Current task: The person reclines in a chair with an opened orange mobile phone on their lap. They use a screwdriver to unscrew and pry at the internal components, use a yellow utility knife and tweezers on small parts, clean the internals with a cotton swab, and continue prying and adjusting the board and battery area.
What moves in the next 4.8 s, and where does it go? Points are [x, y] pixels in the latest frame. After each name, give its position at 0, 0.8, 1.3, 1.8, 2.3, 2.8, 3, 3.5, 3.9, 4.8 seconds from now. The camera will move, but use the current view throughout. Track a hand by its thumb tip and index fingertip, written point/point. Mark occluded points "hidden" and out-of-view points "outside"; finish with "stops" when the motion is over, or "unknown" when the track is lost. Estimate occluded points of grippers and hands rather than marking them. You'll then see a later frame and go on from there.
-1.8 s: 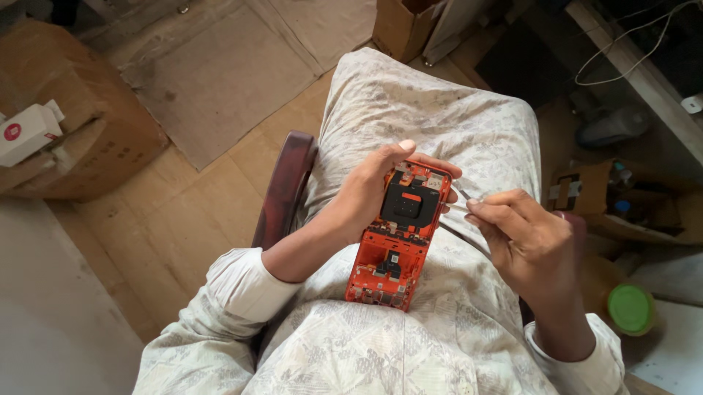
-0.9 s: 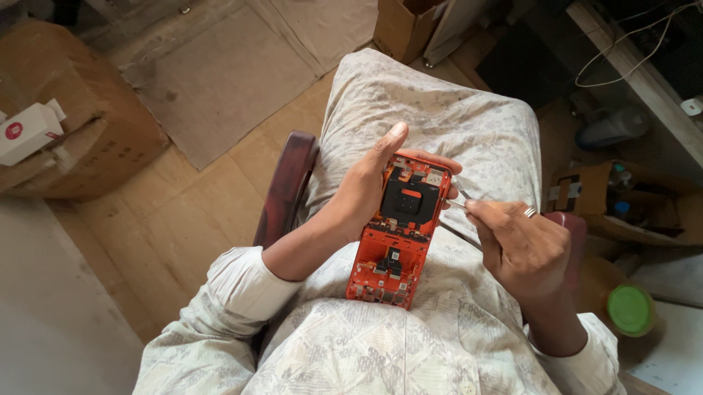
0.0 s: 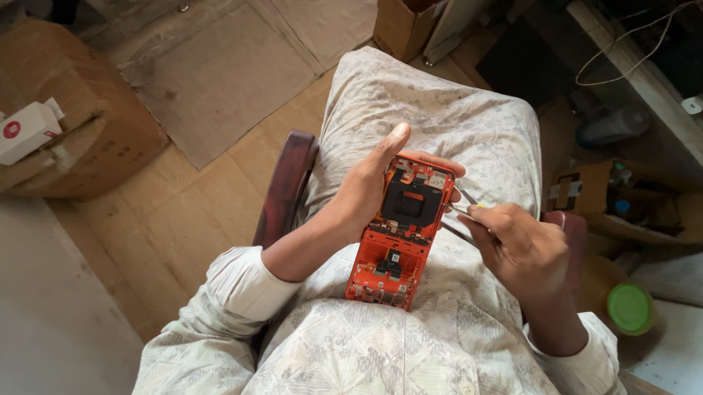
opened orange flip phone: [400, 232] [390, 217] [388, 214] [386, 202] [406, 206] [410, 188] [413, 194] [415, 198] [414, 194] [447, 171]
thin metal pry tool: [466, 213] [458, 195] [457, 192] [457, 182] [468, 185] [481, 175] [469, 168] [473, 181] [470, 178] [543, 134]
left hand: [398, 125]/[458, 173] [385, 100]/[453, 154] [386, 95]/[453, 148] [387, 92]/[451, 133] [388, 135]/[455, 165] [376, 118]/[456, 144] [380, 121]/[454, 153] [383, 142]/[444, 162] [385, 137]/[450, 158] [437, 203]/[429, 152]
right hand: [461, 220]/[475, 210] [461, 197]/[473, 192] [458, 196]/[462, 180] [459, 189]/[474, 183] [472, 185]/[483, 181] [483, 178]/[491, 170] [481, 180]/[481, 167] [485, 185]/[487, 180] [481, 186]/[481, 179] [514, 136]/[497, 130]

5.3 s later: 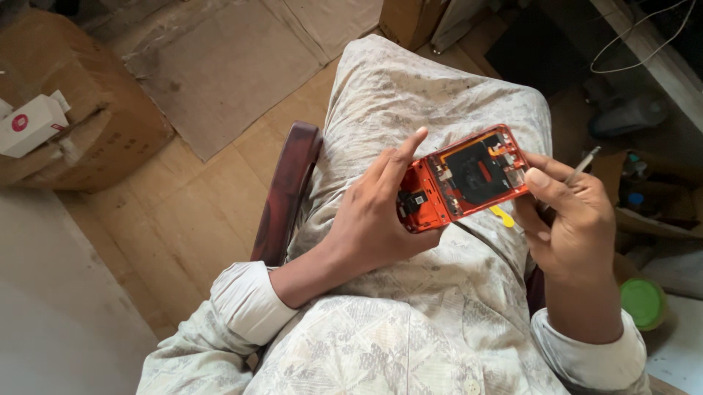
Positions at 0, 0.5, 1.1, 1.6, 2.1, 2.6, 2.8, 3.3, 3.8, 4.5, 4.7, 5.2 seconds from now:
opened orange flip phone: [456, 181] [434, 178] [435, 189] [444, 196] [447, 218] [464, 224] [462, 218] [468, 233] [462, 232] [436, 186] [439, 191] [453, 221]
thin metal pry tool: [573, 176] [513, 195] [493, 208] [497, 192] [558, 193] [563, 219] [614, 248] [583, 252] [583, 246] [567, 239] [547, 236] [581, 234]
left hand: [438, 226]/[420, 126] [449, 230]/[397, 111] [448, 237]/[412, 117] [467, 238]/[426, 123] [463, 263]/[450, 129] [476, 269]/[489, 142] [459, 257]/[488, 135] [468, 275]/[504, 178] [461, 272]/[490, 185] [411, 142]/[471, 158] [418, 146]/[480, 165] [467, 258]/[481, 185]
right hand: [538, 177]/[514, 154] [511, 201]/[470, 178] [482, 241]/[453, 218] [487, 203]/[459, 178] [540, 203]/[526, 175] [571, 211]/[560, 200] [598, 246]/[601, 211] [544, 245]/[534, 235] [549, 240]/[536, 234] [549, 243]/[527, 235] [527, 243]/[506, 231] [570, 240]/[547, 228]

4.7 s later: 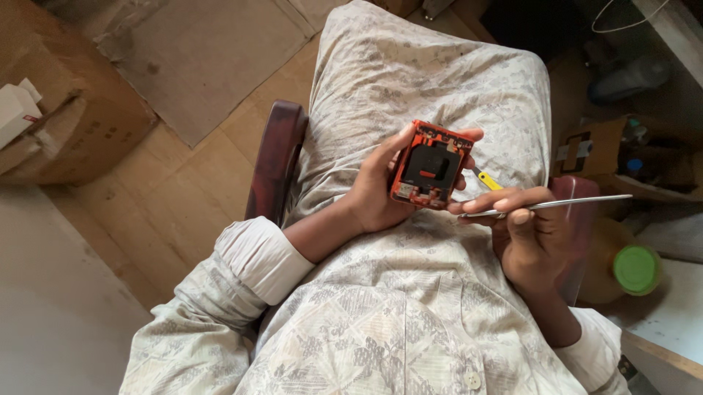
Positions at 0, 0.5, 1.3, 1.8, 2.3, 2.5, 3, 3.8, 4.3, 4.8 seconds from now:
opened orange flip phone: [431, 166] [447, 196] [438, 218] [410, 211] [417, 214] [421, 215] [420, 215] [419, 175] [425, 172] [412, 176]
thin metal pry tool: [545, 205] [580, 201] [527, 205] [511, 202] [465, 209] [464, 208] [461, 207] [469, 162] [473, 148] [439, 171]
left hand: [406, 119]/[473, 134] [463, 234]/[475, 156] [446, 259]/[449, 176] [427, 199]/[442, 183] [429, 194]/[441, 180] [427, 197]/[441, 180] [422, 197]/[435, 179] [389, 129]/[437, 130] [382, 117]/[457, 133] [363, 136]/[433, 112]
right hand: [524, 214]/[502, 202] [568, 208]/[545, 197] [535, 236]/[518, 228] [509, 226]/[514, 206] [481, 226]/[475, 205] [481, 226]/[472, 201] [481, 228]/[470, 206] [469, 174]/[476, 157] [474, 159]/[479, 147] [446, 187]/[450, 169]

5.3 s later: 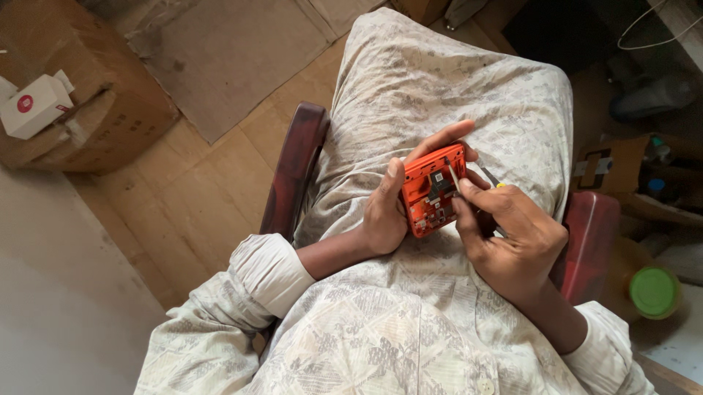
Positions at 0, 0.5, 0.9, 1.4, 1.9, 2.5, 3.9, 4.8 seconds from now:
thin metal pry tool: [457, 184] [461, 179] [462, 180] [468, 187] [467, 179] [466, 179] [475, 182] [470, 179]
left hand: [386, 158]/[462, 130] [394, 171]/[456, 120] [396, 173]/[452, 119] [398, 180]/[453, 120] [397, 177]/[454, 113] [397, 178]/[450, 114] [400, 175]/[448, 107] [400, 175]/[451, 107]
right hand: [459, 197]/[467, 182] [466, 188]/[469, 172] [460, 191]/[469, 171] [462, 196]/[474, 177] [471, 189]/[478, 177] [464, 194]/[473, 170] [474, 190]/[489, 184] [468, 192]/[487, 182]

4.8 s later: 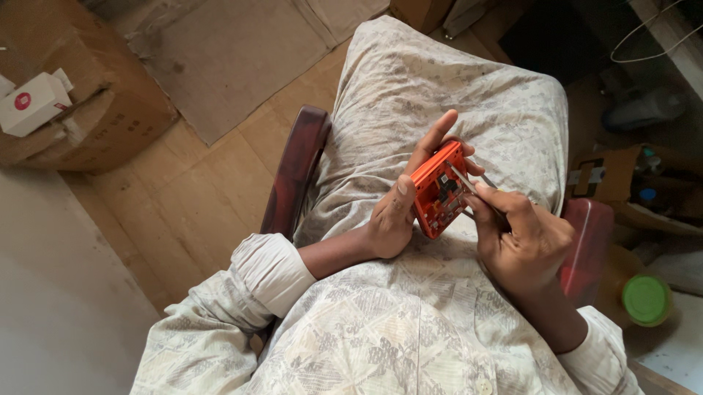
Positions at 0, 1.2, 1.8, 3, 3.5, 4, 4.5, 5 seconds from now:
right hand: [466, 197]/[485, 187] [470, 192]/[479, 182] [468, 194]/[484, 188] [466, 197]/[472, 179] [470, 192]/[486, 188] [469, 190]/[479, 188] [472, 187]/[482, 185] [463, 192]/[473, 188]

